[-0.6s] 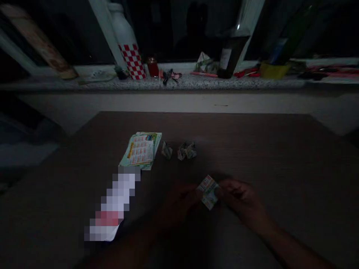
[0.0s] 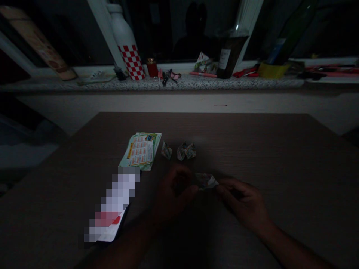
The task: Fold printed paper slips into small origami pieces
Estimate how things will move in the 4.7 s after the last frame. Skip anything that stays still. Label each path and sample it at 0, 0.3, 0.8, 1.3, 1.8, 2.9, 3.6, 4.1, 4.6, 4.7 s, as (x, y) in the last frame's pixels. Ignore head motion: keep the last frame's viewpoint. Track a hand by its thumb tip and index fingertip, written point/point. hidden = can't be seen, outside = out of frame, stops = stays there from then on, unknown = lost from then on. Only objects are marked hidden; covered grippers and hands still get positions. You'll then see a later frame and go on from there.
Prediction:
folded printed paper slip: (206, 182) (204, 187) (207, 194) (209, 197) (209, 208) (208, 195) (207, 197) (207, 203) (214, 218) (217, 221)
left hand: (198, 187)/(191, 178) (206, 201)/(197, 172) (204, 192)/(204, 199) (203, 196)/(198, 201) (208, 198)/(194, 206) (205, 192)/(197, 187) (204, 192)/(202, 198) (203, 195)/(199, 204) (208, 209)/(200, 218) (210, 209)/(201, 219)
right hand: (217, 189)/(213, 188) (215, 194)/(211, 194) (215, 198)/(212, 190) (216, 197)/(218, 200) (218, 206)/(222, 216) (217, 195)/(224, 196) (212, 198)/(212, 197) (215, 198)/(215, 201) (210, 203)/(211, 202) (210, 206)/(211, 209)

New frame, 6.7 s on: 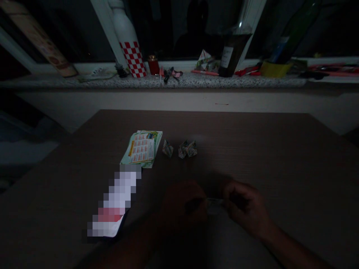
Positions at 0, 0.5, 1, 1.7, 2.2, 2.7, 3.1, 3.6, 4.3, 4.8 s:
folded printed paper slip: (214, 205) (211, 202) (210, 201) (213, 205) (210, 197) (211, 195) (213, 196) (212, 192) (219, 207) (205, 197)
left hand: (205, 203)/(206, 207) (207, 194)/(210, 197) (206, 191)/(208, 191) (207, 196)/(208, 198) (203, 190)/(204, 191) (205, 189)/(203, 191) (196, 195)/(208, 191) (208, 193)/(206, 195) (210, 212)/(207, 220) (198, 194)/(194, 206)
right hand: (224, 201)/(227, 205) (217, 193)/(217, 194) (216, 193)/(216, 191) (217, 193)/(216, 199) (218, 192)/(215, 195) (220, 189)/(219, 198) (219, 186)/(217, 192) (220, 193)/(215, 193) (217, 205)/(223, 212) (230, 188)/(232, 194)

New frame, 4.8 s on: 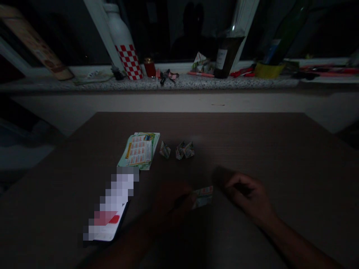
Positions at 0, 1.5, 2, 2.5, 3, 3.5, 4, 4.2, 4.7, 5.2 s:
folded printed paper slip: (202, 197) (203, 190) (209, 195) (208, 191) (209, 193) (210, 195) (208, 192) stops
left hand: (195, 195)/(191, 206) (199, 185)/(199, 193) (206, 198)/(201, 208) (206, 196)/(204, 203) (198, 187)/(203, 179) (203, 196)/(202, 188) (204, 199)/(204, 185) (206, 208)/(205, 186) (202, 201)/(206, 190) (202, 193)/(205, 195)
right hand: (227, 188)/(228, 194) (211, 193)/(212, 197) (213, 191)/(213, 197) (212, 194)/(210, 199) (215, 192)/(213, 177) (216, 190)/(213, 192) (216, 201)/(212, 187) (216, 204)/(211, 190) (218, 195)/(214, 188) (216, 192)/(215, 193)

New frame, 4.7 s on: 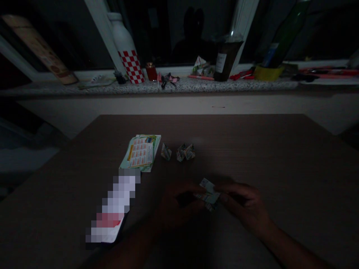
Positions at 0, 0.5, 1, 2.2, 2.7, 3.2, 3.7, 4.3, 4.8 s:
left hand: (203, 204)/(206, 192) (203, 195)/(206, 197) (206, 192)/(201, 197) (209, 193)/(209, 195) (209, 193)/(209, 195) (207, 191)/(206, 193) (210, 195)/(208, 195) (205, 191)/(205, 199) (206, 191)/(207, 200)
right hand: (219, 198)/(214, 190) (217, 194)/(215, 195) (216, 193)/(219, 198) (212, 194)/(218, 194) (211, 197)/(212, 202) (215, 193)/(213, 202) (217, 189)/(217, 199) (217, 190)/(216, 199) (218, 191)/(213, 205)

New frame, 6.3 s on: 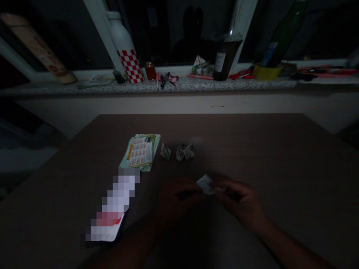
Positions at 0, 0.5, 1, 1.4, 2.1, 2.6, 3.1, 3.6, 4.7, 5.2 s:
folded printed paper slip: (206, 185) (209, 184) (211, 186) (211, 187) (210, 186) (208, 187) (207, 185) (210, 191) (208, 187) (210, 189)
left hand: (204, 195)/(204, 193) (203, 189)/(205, 192) (205, 189)/(200, 197) (205, 189)/(196, 193) (203, 187)/(193, 191) (208, 193)/(194, 192) (206, 192)/(193, 187) (209, 199)/(199, 194) (199, 189)/(184, 187) (201, 195)/(207, 184)
right hand: (215, 195)/(210, 188) (218, 189)/(217, 192) (219, 188)/(222, 197) (217, 188)/(226, 192) (215, 189)/(219, 187) (212, 190)/(215, 188) (217, 189)/(217, 187) (211, 193)/(211, 184) (219, 188)/(219, 182) (220, 186)/(216, 183)

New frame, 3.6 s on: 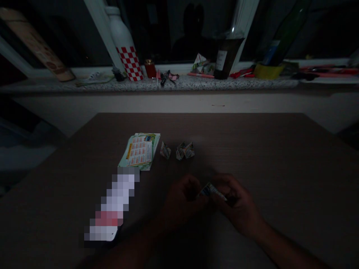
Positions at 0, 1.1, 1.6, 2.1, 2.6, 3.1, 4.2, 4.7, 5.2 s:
folded printed paper slip: (210, 191) (208, 187) (210, 189) (211, 194) (213, 193) (213, 193) (213, 195) (220, 209) (222, 211)
left hand: (209, 199)/(199, 194) (199, 189)/(184, 186) (201, 195)/(207, 184) (209, 203)/(213, 187) (207, 203)/(214, 191) (209, 201)/(210, 185) (210, 200)/(208, 194) (208, 210)/(209, 208) (210, 213)/(209, 210)
right hand: (211, 193)/(211, 184) (219, 188)/(219, 182) (220, 186)/(216, 183) (215, 193)/(209, 191) (211, 198)/(204, 190) (215, 197)/(206, 186) (215, 197)/(213, 197) (212, 211)/(212, 212) (212, 211)/(215, 216)

